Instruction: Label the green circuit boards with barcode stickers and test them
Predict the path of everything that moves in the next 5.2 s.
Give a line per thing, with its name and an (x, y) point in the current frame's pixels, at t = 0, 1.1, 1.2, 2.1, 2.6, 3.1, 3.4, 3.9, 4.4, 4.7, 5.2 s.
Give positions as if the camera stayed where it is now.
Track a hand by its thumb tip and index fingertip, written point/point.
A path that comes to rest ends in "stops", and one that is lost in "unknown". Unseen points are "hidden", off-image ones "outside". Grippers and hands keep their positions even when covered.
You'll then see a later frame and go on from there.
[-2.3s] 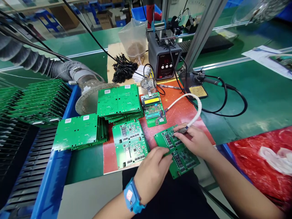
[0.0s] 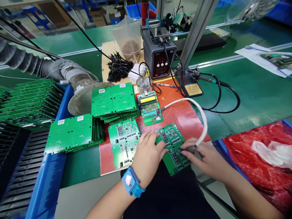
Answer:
test probe with white cable: (193, 148) (192, 149) (192, 149) (192, 149) (192, 149) (198, 127) (184, 127) (181, 128) stops
green circuit board with displays: (174, 149) (174, 149) (174, 149) (174, 149) (174, 149) (164, 151) (134, 147) (129, 145) (128, 144) stops
left hand: (166, 149)/(165, 146) (166, 151)/(160, 129) (167, 151)/(158, 130) (168, 151)/(158, 130) (167, 151)/(159, 130) (149, 143)/(140, 121) (117, 139)/(105, 125) (114, 138)/(113, 134) (113, 138)/(111, 134) (112, 139)/(112, 136) (110, 139)/(108, 136)
right hand: (185, 152)/(182, 149) (185, 153)/(182, 150) (185, 152)/(182, 150) (185, 152)/(182, 150) (185, 152)/(182, 150) (188, 132)/(184, 129) (176, 130)/(173, 128) (174, 131)/(172, 129) stops

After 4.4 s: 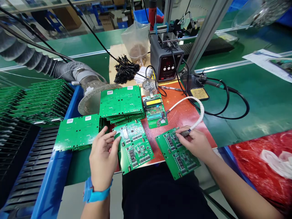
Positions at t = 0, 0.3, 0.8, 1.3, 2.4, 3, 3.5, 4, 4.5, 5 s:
test probe with white cable: (186, 133) (185, 133) (185, 132) (185, 132) (191, 134) (198, 153) stops
left hand: (120, 139)/(117, 135) (118, 140)/(118, 137) (116, 140)/(114, 137) (181, 180)/(182, 173) (184, 180)/(181, 154) (184, 179)/(181, 153) (183, 178)/(181, 153) (184, 178)/(181, 153) (184, 179)/(181, 154) (185, 184)/(176, 145)
right hand: (178, 134)/(176, 134) (178, 136)/(176, 133) (178, 135)/(176, 133) (178, 135)/(176, 133) (183, 138)/(181, 135) (190, 154)/(188, 154) (189, 155)/(186, 155) stops

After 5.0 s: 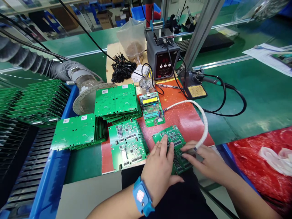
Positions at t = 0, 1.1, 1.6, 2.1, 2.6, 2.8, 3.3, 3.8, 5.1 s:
test probe with white cable: (192, 151) (192, 151) (206, 143) (183, 130) (182, 131) (182, 131) (182, 131) (181, 130) (191, 129)
green circuit board with displays: (174, 150) (175, 150) (176, 149) (128, 143) stops
left hand: (181, 182)/(173, 144) (187, 178)/(171, 135) (182, 177)/(170, 133) (127, 166)/(125, 126) (128, 165)/(127, 126) (128, 165)/(127, 127) (129, 168)/(127, 127) (137, 157)/(133, 131) unknown
right hand: (185, 155)/(181, 151) (185, 155)/(182, 152) (192, 146)/(188, 144) (175, 133)/(173, 132) (175, 134)/(173, 132) (174, 134)/(172, 132) (174, 134)/(172, 131) (174, 134)/(172, 131) (184, 132)/(179, 126)

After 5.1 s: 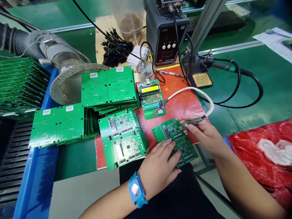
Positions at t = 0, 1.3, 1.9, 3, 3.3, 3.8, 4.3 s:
test probe with white cable: (195, 122) (185, 126) (185, 125) (186, 126) (186, 125) (185, 125) (196, 143)
right hand: (187, 125)/(182, 119) (179, 129)/(177, 126) (179, 129)/(177, 126) (179, 129)/(177, 126) (179, 129)/(177, 126) (178, 129)/(176, 126) (191, 149)/(188, 144)

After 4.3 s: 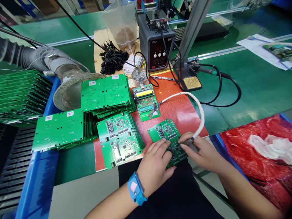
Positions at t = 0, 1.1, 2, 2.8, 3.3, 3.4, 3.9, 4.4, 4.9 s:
test probe with white cable: (188, 141) (188, 145) (188, 145) (188, 145) (191, 125) (183, 124) (177, 126) stops
green circuit board with displays: (168, 142) (169, 143) (170, 143) (170, 143) (158, 156) (138, 147) (123, 137) stops
left hand: (175, 166)/(172, 158) (175, 167)/(173, 157) (186, 168)/(170, 128) (185, 166)/(170, 126) (167, 185)/(162, 134) (143, 174)/(141, 128) (128, 160)/(123, 118) (127, 160)/(122, 119) (126, 162)/(120, 120)
right hand: (184, 146)/(181, 142) (183, 147)/(180, 146) (183, 147)/(181, 146) (183, 147)/(180, 146) (183, 131)/(181, 123) (177, 128)/(175, 120) (172, 129)/(169, 122) stops

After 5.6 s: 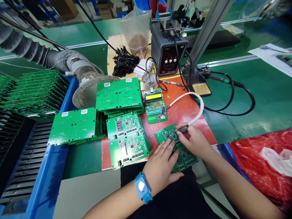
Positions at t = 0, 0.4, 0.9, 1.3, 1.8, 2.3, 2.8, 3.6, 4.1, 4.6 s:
test probe with white cable: (183, 129) (183, 128) (187, 129) (185, 130) (183, 131) (184, 130) (183, 130) (184, 131) (183, 131) (195, 148)
right hand: (179, 132)/(177, 129) (179, 131)/(178, 128) (181, 133)/(179, 125) (180, 134)/(177, 127) (178, 134)/(176, 129) (179, 134)/(177, 129) (179, 134)/(177, 130) (179, 135)/(177, 131) (179, 135)/(176, 131) (191, 153)/(187, 147)

